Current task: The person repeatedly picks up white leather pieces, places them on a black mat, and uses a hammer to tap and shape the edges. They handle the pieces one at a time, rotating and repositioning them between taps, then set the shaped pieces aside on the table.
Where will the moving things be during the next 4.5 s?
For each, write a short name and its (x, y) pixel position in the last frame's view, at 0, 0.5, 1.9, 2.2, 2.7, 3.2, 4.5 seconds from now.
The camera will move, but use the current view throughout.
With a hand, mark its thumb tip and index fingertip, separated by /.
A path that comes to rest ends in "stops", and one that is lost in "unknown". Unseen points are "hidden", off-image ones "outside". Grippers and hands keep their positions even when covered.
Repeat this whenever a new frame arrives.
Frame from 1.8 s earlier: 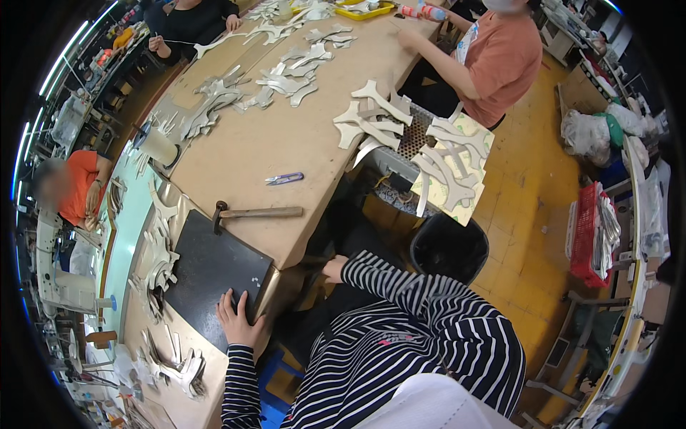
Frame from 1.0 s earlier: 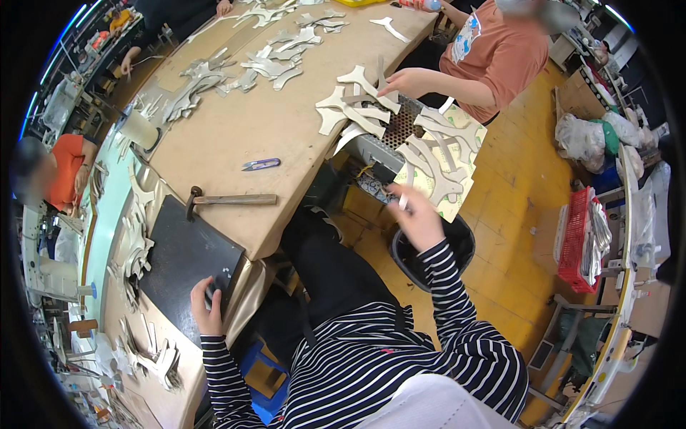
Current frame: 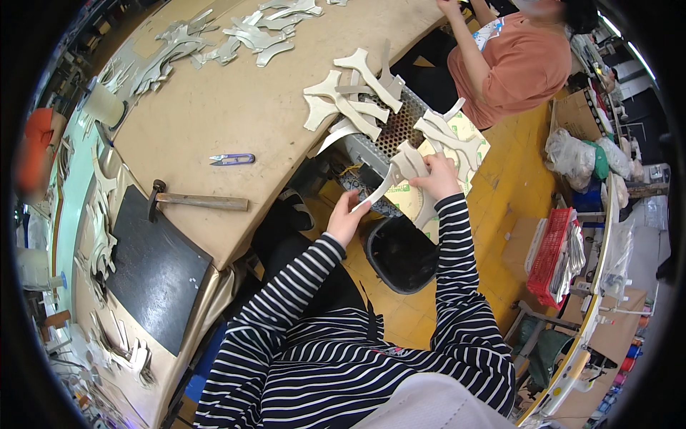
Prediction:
black square mat: (156, 268) (156, 268) (165, 274) (172, 263) stops
wooden-handled hammer: (193, 201) (193, 201) (193, 201) (193, 201) (243, 140) (215, 168) (215, 168)
purple thread snips: (233, 160) (233, 160) (233, 160) (233, 160) (233, 169) (233, 179) (215, 277)
large Y-shaped white leather piece: hidden hidden hidden hidden hidden (142, 294) (196, 304)
large Y-shaped white leather piece: (420, 174) (398, 183) (169, 301) (169, 301) (168, 282) (159, 324) (231, 354)
left hand: (366, 200)/(360, 192) (378, 228)/(377, 195) (145, 317)/(152, 309) (146, 303)/(150, 296) (180, 276)/(159, 274) (152, 314)/(144, 298) (201, 295)/(206, 287)
right hand: (411, 185)/(422, 165) (390, 206)/(393, 187) (208, 252)/(208, 224) (230, 226)/(233, 219) (260, 139)/(256, 128) (222, 174)/(218, 165) (207, 279)/(202, 261)

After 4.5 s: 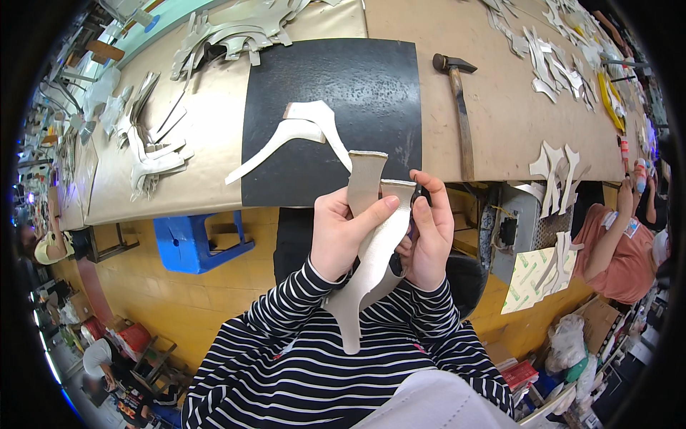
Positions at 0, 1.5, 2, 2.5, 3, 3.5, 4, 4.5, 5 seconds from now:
purple thread snips: (416, 198) (458, 189) (407, 239) (404, 256) (401, 261) (397, 311) (472, 181) (499, 109) (499, 109)
large Y-shaped white leather piece: (364, 198) (365, 201) (359, 263) (356, 270) (354, 274) (351, 318) (306, 256) (286, 212) (268, 168)
large Y-shaped white leather piece: (362, 281) (361, 297) (317, 312) (299, 317) (296, 319) (290, 351) (296, 297) (242, 123) (239, 135)
small curved white leather strip: (325, 118) (325, 118) (325, 118) (325, 118) (325, 118) (325, 118) (325, 118) (314, 116) (403, 123)
left hand: (391, 201)/(394, 195) (395, 213)/(401, 196) (372, 290)/(395, 256) (365, 296)/(386, 274) (361, 300)/(383, 281) (354, 344)/(393, 314) (329, 265)/(345, 229) (242, 114)/(245, 94) (237, 251)/(252, 143)
right hand: (417, 195)/(410, 170) (464, 184)/(457, 169) (413, 237)/(397, 233) (411, 258)/(395, 258) (406, 258)/(393, 260) (403, 306)/(393, 308) (494, 109)/(487, 96) (344, 139)/(344, 101) (424, 103)/(419, 107)

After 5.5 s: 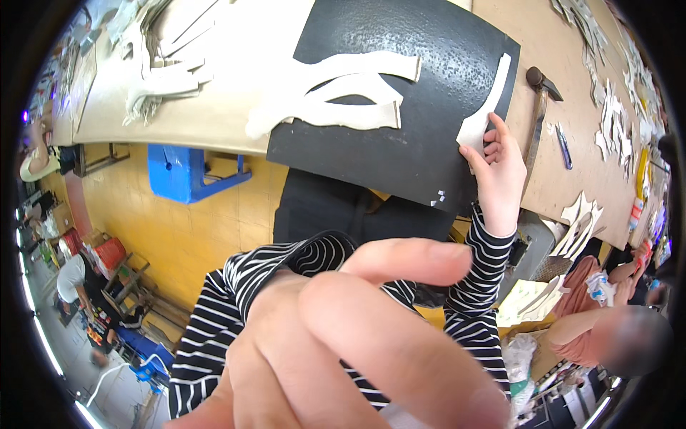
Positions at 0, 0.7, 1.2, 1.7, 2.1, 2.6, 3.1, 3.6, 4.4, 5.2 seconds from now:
large Y-shaped white leather piece: (316, 73) (316, 73) (316, 73) (311, 67) (350, 46) (350, 46) (350, 46) (350, 46) (363, 24) (363, 27)
large Y-shaped white leather piece: (295, 108) (295, 108) (234, 52) (260, 27) stops
small curved white leather strip: (476, 123) (491, 127) (472, 121) (490, 152) (471, 163) (469, 178) (498, 127) (472, 108) (459, 95) (460, 98)
left hand: outside (383, 146)/(360, 60) (297, 44)/(311, 19) (387, 64)/(411, 55) (421, 106)/(440, 91) (366, 149)/(375, 128) (392, 102)/(389, 76) (433, 79)/(439, 68) (432, 86)/(441, 75) (430, 90)/(442, 77)
right hand: (463, 150)/(489, 113) (473, 145)/(479, 130) (451, 139)/(461, 131) (480, 157)/(487, 145) (465, 170)/(472, 157) (465, 196)/(481, 200) (499, 136)/(508, 131) (465, 116)/(473, 105) stops

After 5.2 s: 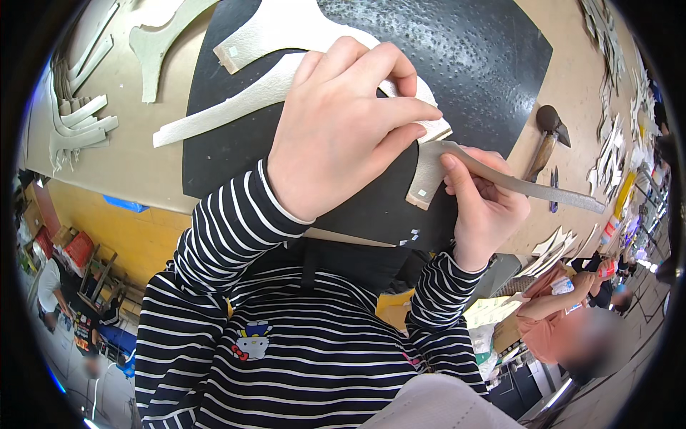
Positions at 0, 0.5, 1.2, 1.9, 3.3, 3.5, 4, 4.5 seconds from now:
small curved white leather strip: (447, 151) (448, 144) (449, 144) (451, 140) (457, 139) stops
right hand: (445, 156)/(458, 143) (442, 153)/(458, 137) (440, 152)/(457, 136) (443, 147)/(457, 138) (443, 144)/(455, 138) stops

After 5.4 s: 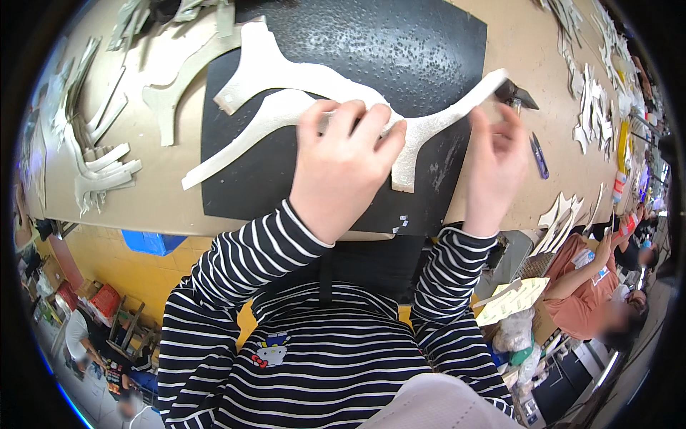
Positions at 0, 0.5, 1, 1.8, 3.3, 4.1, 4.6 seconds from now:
wooden-handled hammer: (510, 134) (578, 172) (431, 162) (526, 145) (504, 140) stops
large Y-shaped white leather piece: (174, 92) (174, 92) (174, 92) (174, 92) (241, 108) (279, 65) (285, 66)
small curved white leather strip: (277, 110) (277, 110) (277, 110) (283, 107) (445, 150) (412, 161) (401, 166)
left hand: (375, 147)/(397, 127) (343, 164)/(363, 152) (302, 145)/(308, 132) (305, 141)/(301, 111) (256, 120)/(284, 94) (373, 141)/(385, 119) (372, 153)/(388, 132)
right hand: (473, 117)/(497, 110) (547, 185)/(568, 169) (458, 189)/(453, 158) (500, 146)/(519, 119) (463, 174)/(475, 167) (419, 158)/(440, 138) (411, 167)/(431, 138)

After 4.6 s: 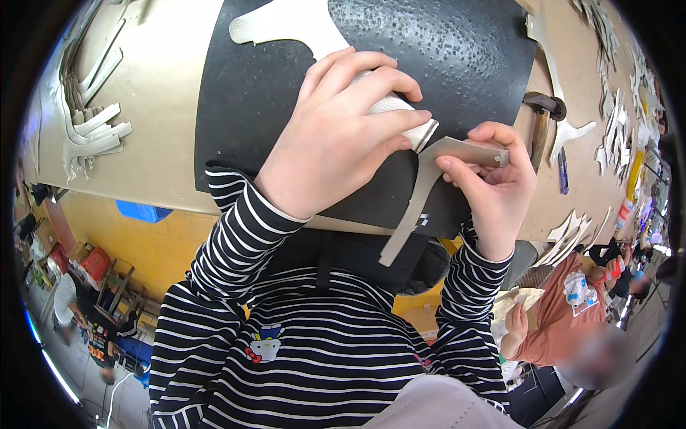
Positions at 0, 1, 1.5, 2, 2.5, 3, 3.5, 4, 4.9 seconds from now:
large Y-shaped white leather piece: (313, 24) (353, 28) stops
left hand: (400, 138)/(423, 118) (403, 128)/(416, 112) (405, 126)/(414, 113) (407, 127)/(415, 113) (398, 131)/(409, 122) (387, 129)/(409, 118) (400, 140)/(417, 113) (400, 139)/(419, 115) (407, 136)/(422, 117)
right hand: (440, 160)/(467, 132) (435, 153)/(463, 134) (436, 153)/(462, 134) (436, 152)/(462, 136) (436, 150)/(461, 134) (434, 150)/(457, 134) (433, 151)/(458, 139) (436, 149)/(458, 141) (440, 142)/(457, 143)

